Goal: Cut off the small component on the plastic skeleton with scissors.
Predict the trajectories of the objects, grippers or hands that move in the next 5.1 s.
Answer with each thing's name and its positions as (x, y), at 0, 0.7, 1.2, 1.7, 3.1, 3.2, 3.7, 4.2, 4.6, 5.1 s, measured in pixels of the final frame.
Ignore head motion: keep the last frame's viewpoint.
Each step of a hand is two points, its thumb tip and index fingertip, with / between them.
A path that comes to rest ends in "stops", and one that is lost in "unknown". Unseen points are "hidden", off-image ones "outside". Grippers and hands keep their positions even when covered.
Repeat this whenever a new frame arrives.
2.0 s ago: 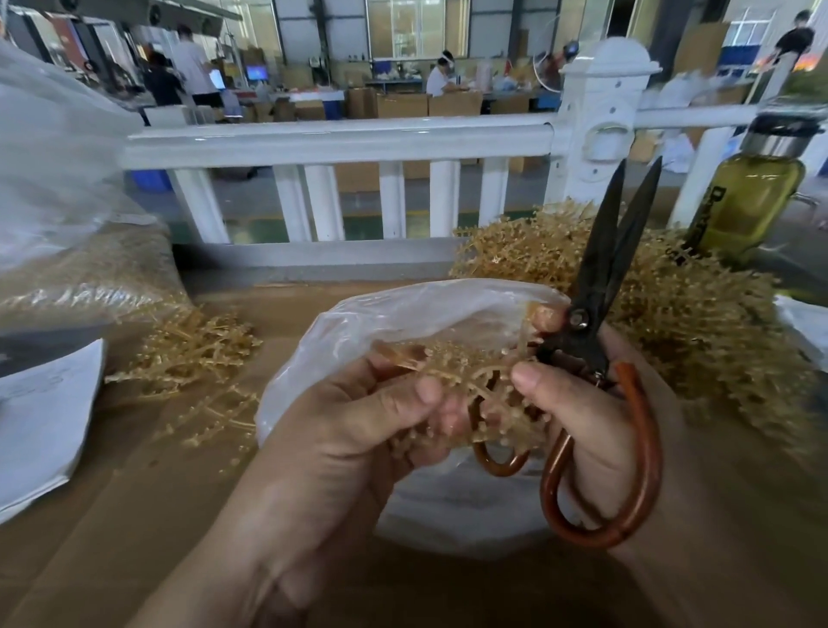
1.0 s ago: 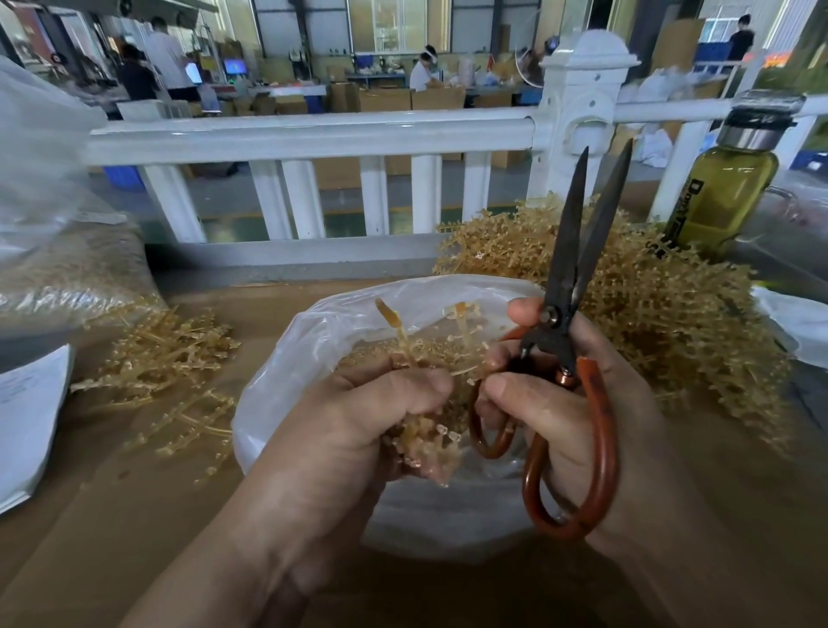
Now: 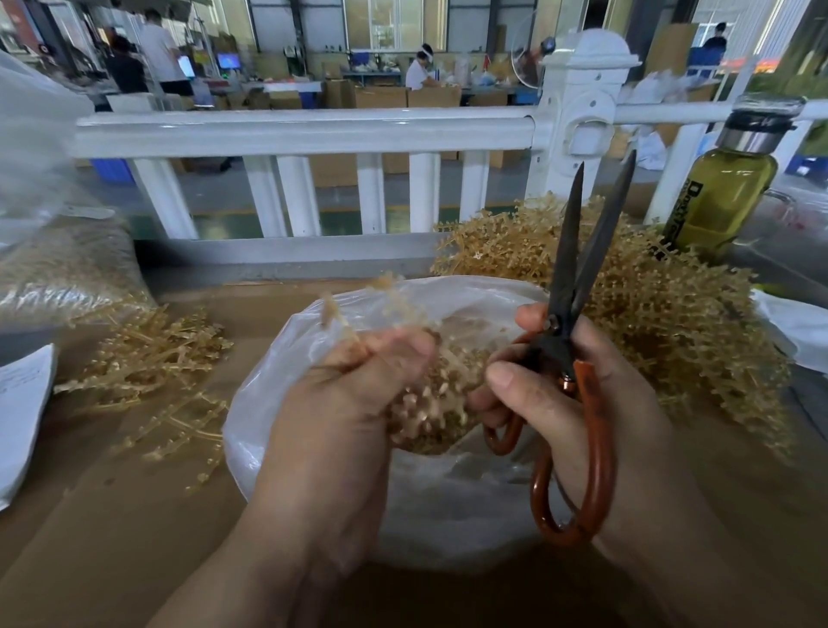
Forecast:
orange-handled scissors: (554, 347) (479, 401) (466, 417) (466, 424) (475, 422) (470, 421) stops
amber plastic skeleton: (408, 356) (290, 330) (270, 318) (273, 328) (300, 338) stops
left hand: (433, 346)/(434, 341) (326, 318)/(323, 321) (301, 307)/(286, 309) (315, 313)/(303, 322) (334, 330)/(331, 330) (332, 329)/(329, 331) stops
right hand: (492, 379)/(508, 310) (438, 460)/(439, 372) (436, 493)/(425, 376) (425, 480)/(442, 366) (436, 472)/(447, 397) (436, 469)/(445, 394) (427, 466)/(442, 399) (429, 463)/(444, 399) (430, 461)/(442, 393) (431, 457)/(442, 426)

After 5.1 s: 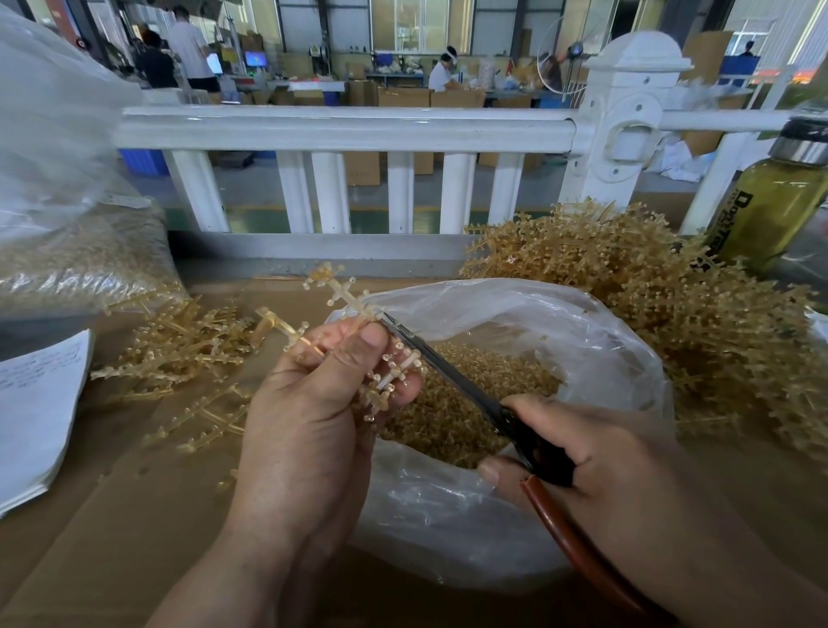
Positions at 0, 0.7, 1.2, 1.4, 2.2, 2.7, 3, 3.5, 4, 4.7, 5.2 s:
amber plastic skeleton: (356, 339) (367, 342) (364, 341) (364, 341) (365, 341) (376, 346) (374, 345) (377, 345) (371, 349) (392, 372) (399, 375)
left hand: (381, 326)/(380, 333) (396, 336)/(386, 338) (390, 333)/(381, 339) (392, 335)/(379, 335) (390, 333)/(380, 337) (405, 343)/(396, 344) (403, 341)/(390, 343) (403, 339)/(393, 331) (388, 333)/(380, 336) (407, 345)/(410, 334) (414, 357)/(417, 341)
right hand: (485, 470)/(490, 436) (489, 478)/(498, 441) (491, 468)/(497, 440) (488, 467)/(495, 441) (485, 476)/(504, 453) (484, 470)/(508, 443) (485, 470)/(506, 445) (489, 472)/(511, 448) (483, 482)/(490, 435) (466, 477)/(473, 410) (463, 473)/(471, 414)

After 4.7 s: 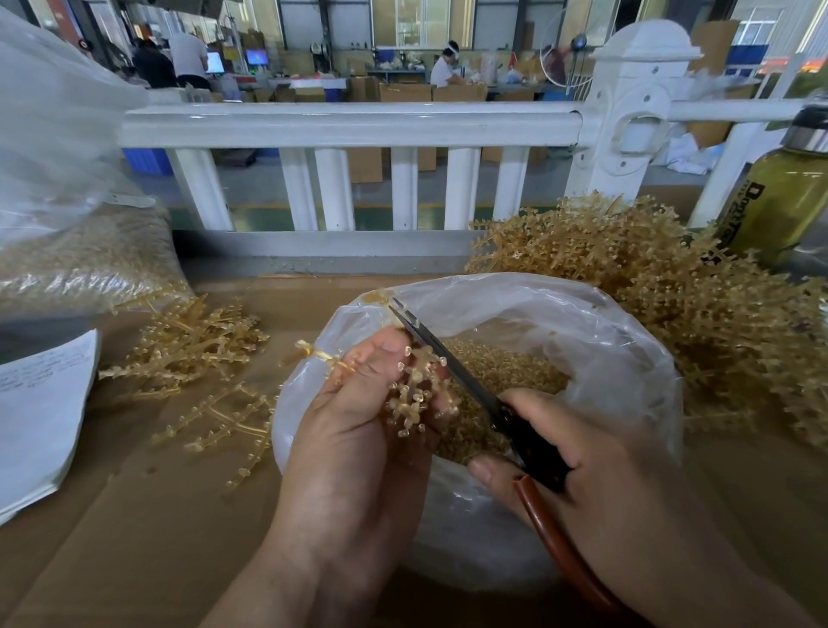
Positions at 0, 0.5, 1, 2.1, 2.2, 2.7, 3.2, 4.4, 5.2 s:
amber plastic skeleton: (401, 368) (408, 371) (411, 372) (406, 372) (405, 370) (416, 374) (417, 378) (408, 385) (402, 383)
left hand: (416, 340)/(419, 329) (424, 352)/(426, 336) (424, 348)/(434, 338) (419, 352)/(425, 340) (417, 352)/(426, 340) (432, 354)/(440, 346) (429, 356)/(430, 339) (400, 330)/(404, 337) (392, 331)/(397, 326)
right hand: (478, 474)/(483, 406) (475, 470)/(482, 410) (472, 470)/(477, 429) (471, 459)/(500, 445) (471, 457)/(499, 445) (478, 457)/(491, 431) (476, 458)/(494, 439) (497, 460)/(514, 443) (487, 466)/(511, 459)

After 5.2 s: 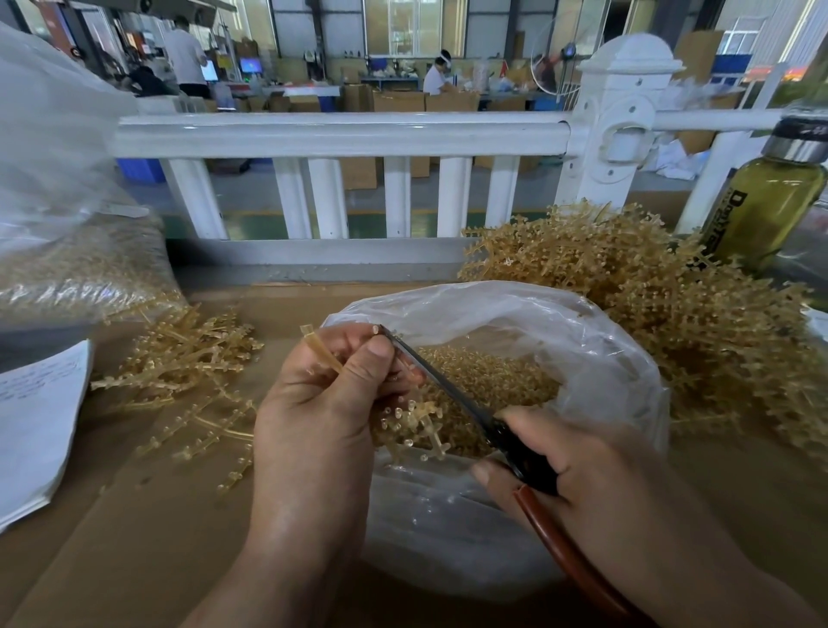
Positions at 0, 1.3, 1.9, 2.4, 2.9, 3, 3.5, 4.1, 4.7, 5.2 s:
orange-handled scissors: (510, 445) (533, 437) (534, 437) (535, 436) (542, 439) (540, 439) (530, 437) (535, 433) (567, 396) (621, 366)
amber plastic skeleton: (393, 394) (407, 402) (411, 403) (414, 401) (415, 405) (414, 405) (413, 402) (395, 396) (468, 400) (488, 385)
left hand: (383, 342)/(388, 337) (394, 339)/(416, 359) (398, 342)/(420, 369) (398, 342)/(421, 366) (398, 345)/(421, 373) (397, 345)/(420, 374) (399, 343)/(420, 372) (386, 338)/(399, 362) (453, 346)/(496, 378) (482, 429)/(480, 428)
right hand: (476, 474)/(501, 466) (495, 484)/(503, 447) (505, 478)/(512, 422) (500, 475)/(514, 445) (507, 479)/(520, 445) (508, 476)/(523, 444) (502, 471)/(517, 444) (502, 467)/(514, 436) (515, 437)/(515, 372) (560, 389)/(573, 336)

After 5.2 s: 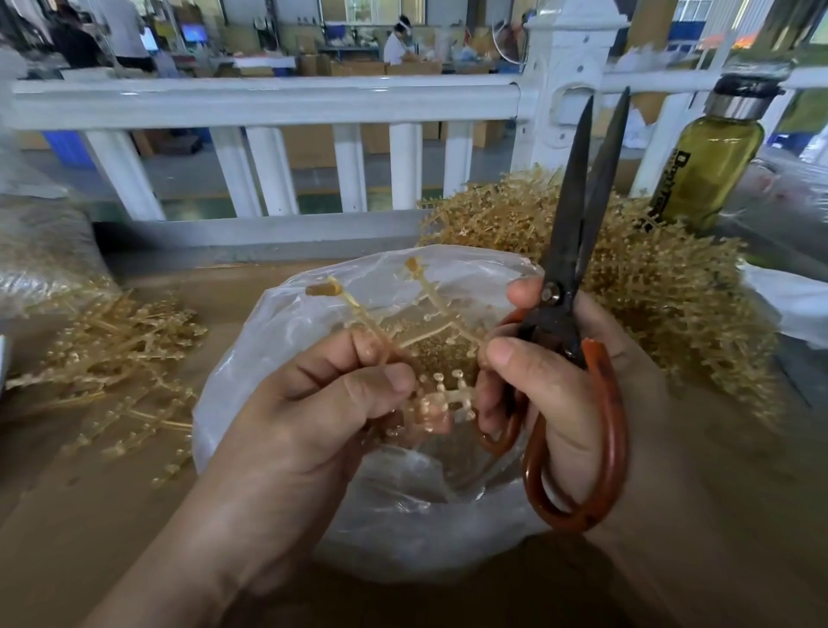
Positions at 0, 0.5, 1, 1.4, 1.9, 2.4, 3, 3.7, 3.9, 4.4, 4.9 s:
orange-handled scissors: (551, 321) (565, 313) (539, 322) (513, 338) (527, 325) (527, 326) (553, 318) (465, 407) (458, 398) (454, 411) (461, 412)
amber plastic skeleton: (418, 350) (426, 354) (410, 324) (418, 340) (420, 373) (416, 341) (418, 340) (260, 286) (263, 290) (267, 293) (288, 300)
left hand: (411, 394)/(409, 394) (430, 404)/(404, 380) (417, 381)/(409, 365) (420, 368)/(409, 374) (442, 408)/(444, 425) (421, 367)/(406, 378) (410, 375)/(397, 412) (279, 308)/(247, 325) (274, 314)/(254, 320) (282, 306)/(248, 315) (294, 311)/(295, 314)
right hand: (493, 350)/(505, 294) (500, 333)/(518, 286) (478, 349)/(489, 287) (441, 391)/(471, 303) (466, 389)/(486, 298) (474, 347)/(480, 295) (487, 356)/(507, 294) (424, 512)/(404, 431) (438, 484)/(420, 384) (419, 504)/(416, 417) (423, 494)/(418, 414)

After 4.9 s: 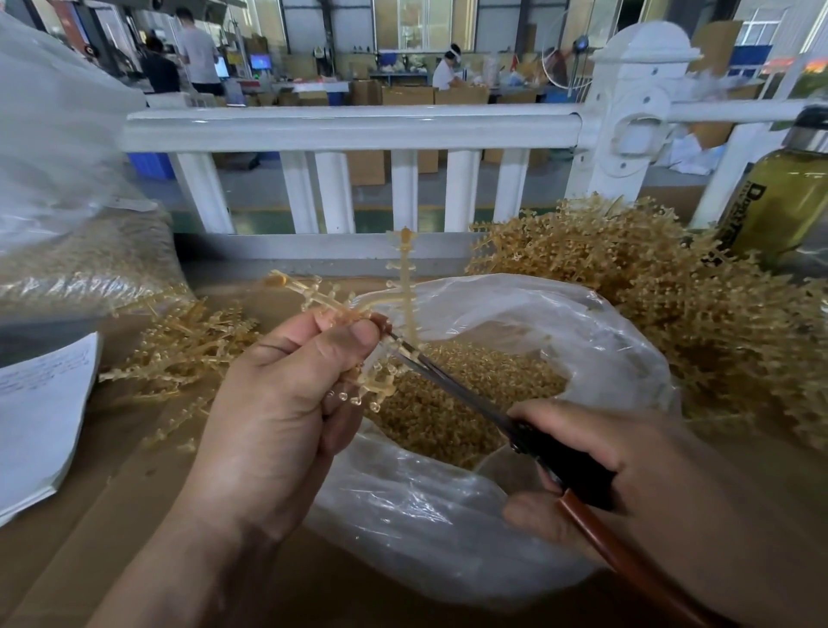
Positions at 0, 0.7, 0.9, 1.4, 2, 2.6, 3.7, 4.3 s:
amber plastic skeleton: (370, 321) (385, 334) (385, 337) (389, 338) (388, 335) (390, 336) stops
left hand: (376, 333)/(374, 335) (396, 347)/(363, 367) (395, 353)/(360, 373) (399, 356)/(364, 372) (399, 351)/(351, 376) (394, 350)/(354, 373) (394, 348)/(360, 373) (392, 347)/(371, 374)
right hand: (505, 527)/(487, 442) (516, 519)/(506, 432) (521, 520)/(507, 431) (522, 509)/(510, 428) (515, 479)/(537, 455) (518, 480)/(531, 457) (521, 475)/(534, 457) (514, 477)/(535, 447)

